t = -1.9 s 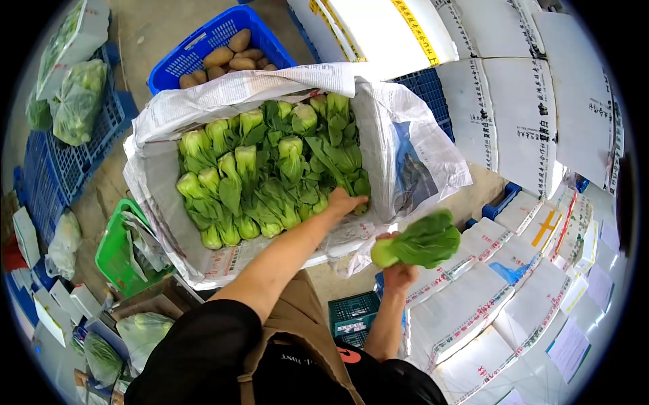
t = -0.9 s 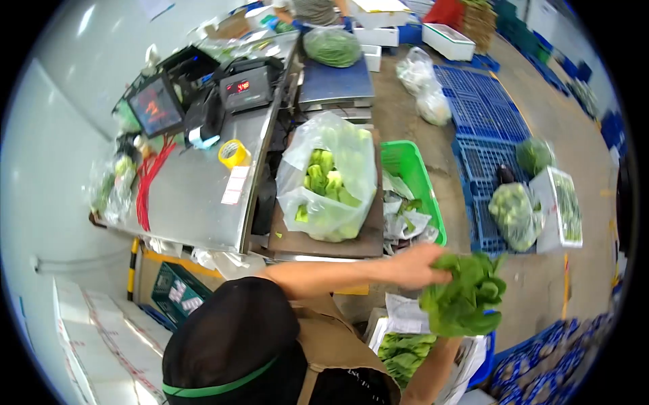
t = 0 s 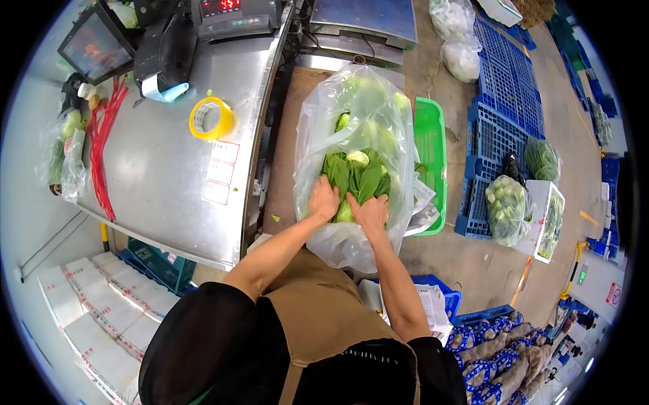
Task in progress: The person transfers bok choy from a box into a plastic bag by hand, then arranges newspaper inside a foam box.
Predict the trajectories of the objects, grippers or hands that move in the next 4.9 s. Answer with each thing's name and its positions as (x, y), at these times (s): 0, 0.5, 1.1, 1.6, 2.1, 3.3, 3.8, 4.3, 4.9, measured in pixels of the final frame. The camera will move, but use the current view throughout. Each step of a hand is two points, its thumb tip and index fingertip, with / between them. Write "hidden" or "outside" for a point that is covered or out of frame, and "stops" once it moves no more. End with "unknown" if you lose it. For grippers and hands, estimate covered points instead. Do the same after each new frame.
large clear plastic bag: (355, 167) (355, 167) (355, 167) (355, 167) (355, 167) (355, 167) (355, 167) (346, 171) (338, 175)
bunch of bok choy: (355, 182) (354, 192) (345, 173) (349, 172) (349, 172) (349, 172) (349, 172) hidden hidden
bunch of bok choy: (372, 352) (372, 352) (372, 352) (372, 352) (374, 354) (401, 354) (460, 308) (342, 202) (335, 196)
left hand: (335, 188)/(325, 180) (343, 189)/(334, 180) (349, 189)/(346, 173) (338, 160)/(336, 144) (417, 357)/(422, 349) (410, 366)/(426, 358) (467, 355)/(492, 328) (304, 234)/(285, 223) (285, 237)/(268, 236)
right hand: (348, 196)/(367, 192) (365, 195)/(376, 192) (354, 203)/(363, 189) (422, 329)/(433, 327) (377, 349)/(369, 358) (395, 361)/(399, 349) (451, 334)/(467, 313) (360, 200)/(330, 190) (340, 178)/(304, 188)

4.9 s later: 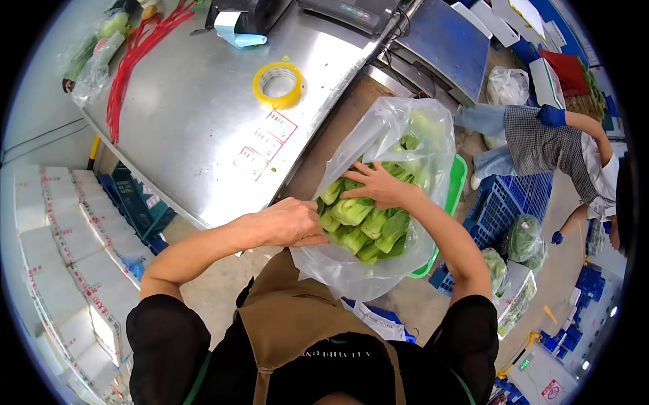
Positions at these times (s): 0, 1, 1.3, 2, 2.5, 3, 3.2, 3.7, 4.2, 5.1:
large clear plastic bag: (375, 197) (376, 188) (378, 180) (378, 180) (378, 180) (378, 180) (377, 179) (396, 180) (395, 177) (391, 186)
bunch of bok choy: (360, 215) (376, 209) (377, 198) (377, 198) (377, 198) (377, 198) (377, 198) hidden hidden hidden
bunch of bok choy: (354, 347) (354, 347) (354, 347) (357, 348) (354, 353) (388, 400) (418, 377) (414, 189) (403, 182) hidden
left hand: (323, 243)/(304, 234) (359, 264)/(363, 257) (414, 352)/(417, 349) (359, 356)/(368, 350) (349, 365)/(356, 361) (431, 266)/(447, 253) (382, 162)/(385, 143) (476, 128)/(478, 122) (483, 135)/(478, 128) (367, 383)/(369, 380)
right hand: (379, 202)/(343, 197) (370, 246)/(386, 233) (386, 356)/(394, 357) (355, 344)/(356, 355) (356, 350)/(360, 356) (394, 404)/(408, 403) (416, 385)/(446, 363) (429, 180)/(432, 170) (409, 177)/(437, 184) (326, 370)/(327, 376)

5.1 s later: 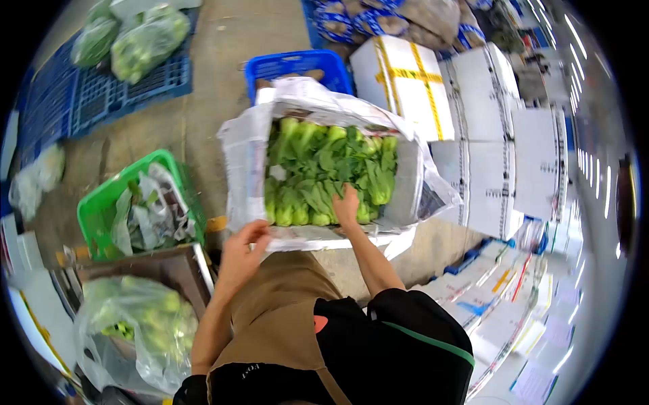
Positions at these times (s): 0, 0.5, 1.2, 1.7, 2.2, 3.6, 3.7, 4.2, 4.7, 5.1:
bunch of bok choy: (379, 184) (379, 182) (362, 186) (270, 199) (122, 372) (130, 338) stops
bunch of bok choy: (322, 145) (322, 145) (322, 145) (322, 145) (322, 145) (322, 145) (322, 145) (315, 137) (314, 139) (308, 140)
left hand: (267, 238)/(265, 226) (303, 149)/(288, 140) (360, 187)/(365, 155) (236, 205)/(225, 162) (114, 379)/(115, 368) (306, 161)/(300, 150) (313, 141)/(303, 131) (317, 131)/(294, 121) (317, 137)/(305, 126) (303, 137)/(280, 131)
right hand: (335, 195)/(344, 183) (374, 192)/(393, 183) (381, 179)/(364, 190) (295, 214)/(286, 158) (113, 379)/(112, 368) (332, 149)/(343, 136) (331, 141)/(343, 126) (329, 131)/(348, 127) (329, 138)/(339, 125) (318, 128)/(328, 125)

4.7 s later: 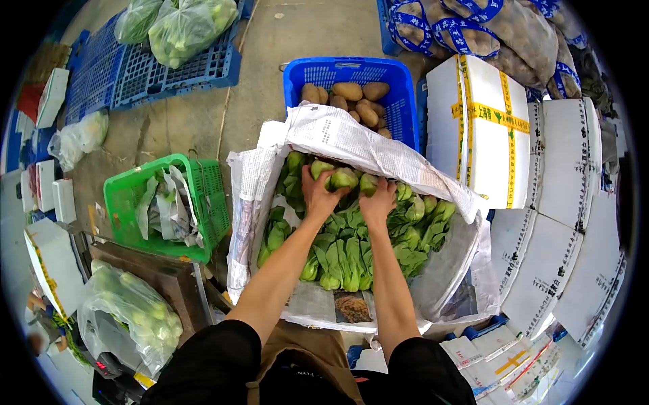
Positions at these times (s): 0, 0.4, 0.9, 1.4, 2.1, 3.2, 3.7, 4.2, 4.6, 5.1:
large clear plastic bag: (129, 316) (129, 316) (129, 316) (129, 316) (129, 316) (131, 297) (107, 320) (108, 320) (109, 315) (101, 322)
bunch of bok choy: (345, 187) (338, 186) (340, 186) (333, 199) (75, 360) (108, 309) (106, 307) (103, 310) (106, 298) (102, 302)
left hand: (346, 190)/(334, 171) (331, 182)/(304, 167) (325, 186)/(315, 177) (316, 211)/(297, 184) (88, 386)/(73, 364) (88, 302)/(87, 300) (56, 324)/(52, 313) (56, 325)/(51, 315) (57, 321)/(51, 312) (54, 334)/(48, 322)
right hand: (363, 192)/(381, 176) (349, 178)/(367, 172) (352, 185)/(361, 178) (340, 220)/(363, 184) (87, 360)/(59, 331) (91, 288)/(89, 274) (97, 295)/(84, 283) (90, 294)/(79, 279) (89, 282)/(89, 274) (88, 286)/(90, 277)

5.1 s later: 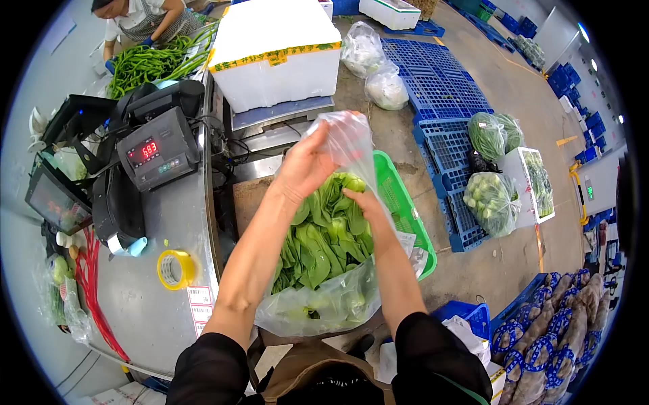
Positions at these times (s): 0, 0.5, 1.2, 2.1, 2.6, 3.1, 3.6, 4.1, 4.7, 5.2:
large clear plastic bag: (322, 238) (332, 245) (308, 246) stops
bunch of bok choy: (331, 221) (335, 228) (316, 234) stops
bunch of bok choy: (412, 385) (412, 385) (412, 385) (409, 380) (412, 378) (412, 380) (411, 384) (436, 389) (475, 393) (478, 337)
left hand: (321, 121)/(349, 115) (325, 134)/(356, 128) (437, 355)/(434, 349) (412, 376)/(421, 359) (414, 375)/(421, 365) (415, 382)/(427, 374) (411, 378)/(414, 375) (430, 389)/(438, 387) outside (431, 401)/(444, 400)
right hand: (344, 190)/(345, 186) (351, 185)/(358, 179) (444, 375)/(449, 370) (408, 383)/(418, 385) (414, 383)/(419, 382) (415, 386)/(417, 385) (425, 387)/(431, 385) (454, 394)/(453, 385) (475, 397)/(474, 382) (469, 360)/(470, 325)

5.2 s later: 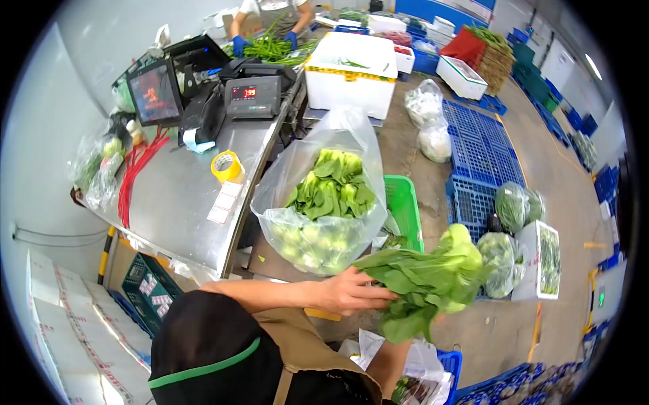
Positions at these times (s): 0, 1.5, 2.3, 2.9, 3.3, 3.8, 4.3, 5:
large clear plastic bag: (322, 194) (322, 194) (332, 174) (326, 182) (330, 205) stops
bunch of bok choy: (431, 278) (335, 190) (336, 191) (334, 186) (339, 205) stops
left hand: (368, 302)/(382, 303) (323, 158)/(318, 154) (345, 119)/(348, 117) (329, 131)/(335, 131) (375, 376)/(373, 376) (344, 390)/(342, 384) (346, 400)/(346, 395) outside
right hand: (419, 302)/(427, 275) (355, 147)/(363, 145) (332, 156)/(347, 148) (335, 200)/(344, 189) (362, 395)/outside (345, 391)/outside (354, 398)/outside outside

